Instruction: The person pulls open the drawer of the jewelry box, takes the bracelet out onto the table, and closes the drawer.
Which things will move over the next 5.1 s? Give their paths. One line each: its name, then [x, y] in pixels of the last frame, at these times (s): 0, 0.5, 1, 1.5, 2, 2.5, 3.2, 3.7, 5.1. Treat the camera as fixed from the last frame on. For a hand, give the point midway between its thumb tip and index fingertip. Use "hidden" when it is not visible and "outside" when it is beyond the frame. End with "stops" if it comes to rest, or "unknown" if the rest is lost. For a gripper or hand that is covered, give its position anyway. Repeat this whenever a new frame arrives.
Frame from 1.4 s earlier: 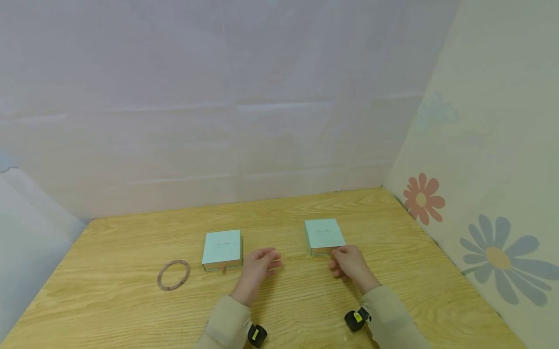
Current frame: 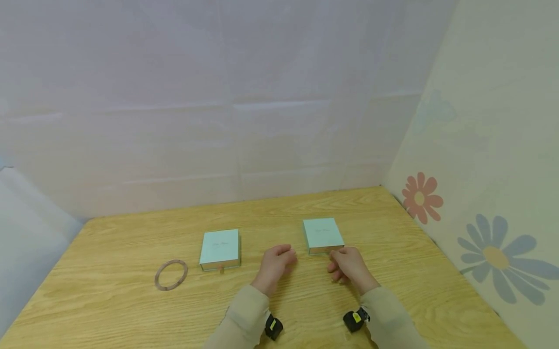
left hand: [298, 249] [302, 249] [303, 245] [309, 240] [310, 236] [311, 234] [318, 235] [317, 236] [315, 240]

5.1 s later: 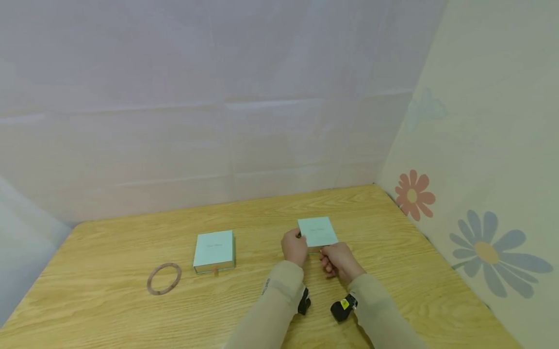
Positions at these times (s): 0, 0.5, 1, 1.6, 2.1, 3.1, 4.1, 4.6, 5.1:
right hand: [327, 258] [328, 260] [328, 261] [329, 264] [330, 265] [330, 267] [330, 268] stops

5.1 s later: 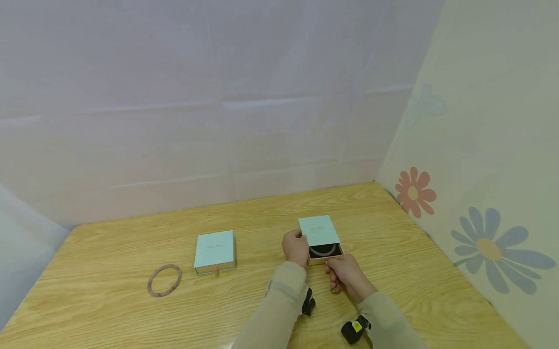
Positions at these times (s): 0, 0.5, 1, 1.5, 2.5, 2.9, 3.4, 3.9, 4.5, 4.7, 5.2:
right hand: [334, 271] [334, 272] [334, 273] [335, 275] [335, 276] [335, 277] [335, 278] [335, 272] [327, 257] [325, 260] [323, 262]

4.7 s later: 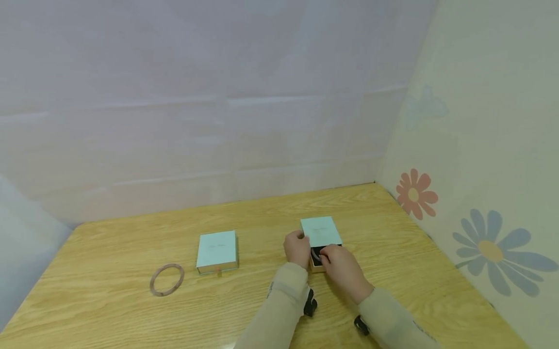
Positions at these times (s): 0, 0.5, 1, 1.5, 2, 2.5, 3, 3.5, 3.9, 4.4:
pale purple bangle bracelet: [321, 253] [317, 253] [316, 252] [316, 252] [316, 252] [319, 251] [322, 250] [326, 247] [333, 245] [336, 245]
right hand: [327, 261] [325, 263] [327, 258] [325, 260] [328, 265] [330, 263] [334, 262] [336, 253] [342, 242] [348, 239]

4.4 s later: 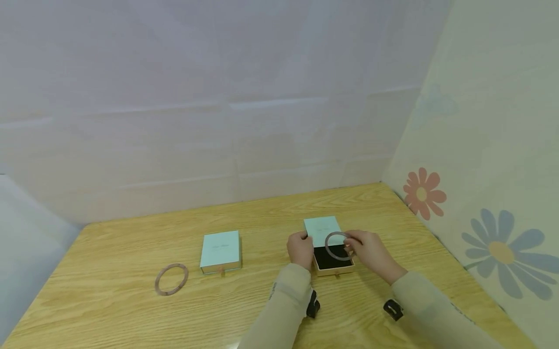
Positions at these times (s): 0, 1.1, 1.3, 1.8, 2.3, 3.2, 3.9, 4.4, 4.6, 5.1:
pale purple bangle bracelet: [340, 245] [347, 237] [349, 236] [355, 233] [359, 232] [360, 237] stops
right hand: [352, 240] [364, 232] [367, 231] [374, 229] [378, 228] [377, 233] [377, 238] stops

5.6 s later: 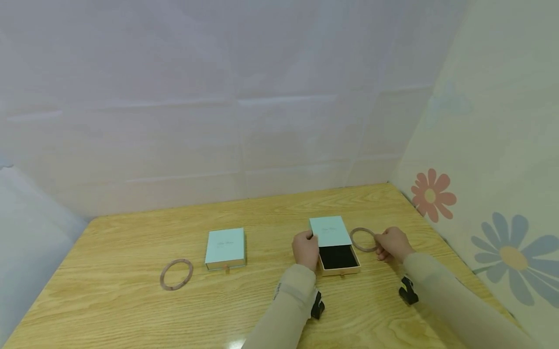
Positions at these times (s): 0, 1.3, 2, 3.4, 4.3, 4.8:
right hand: [385, 243] [384, 248] [375, 251] [365, 263] [356, 275] [347, 280]

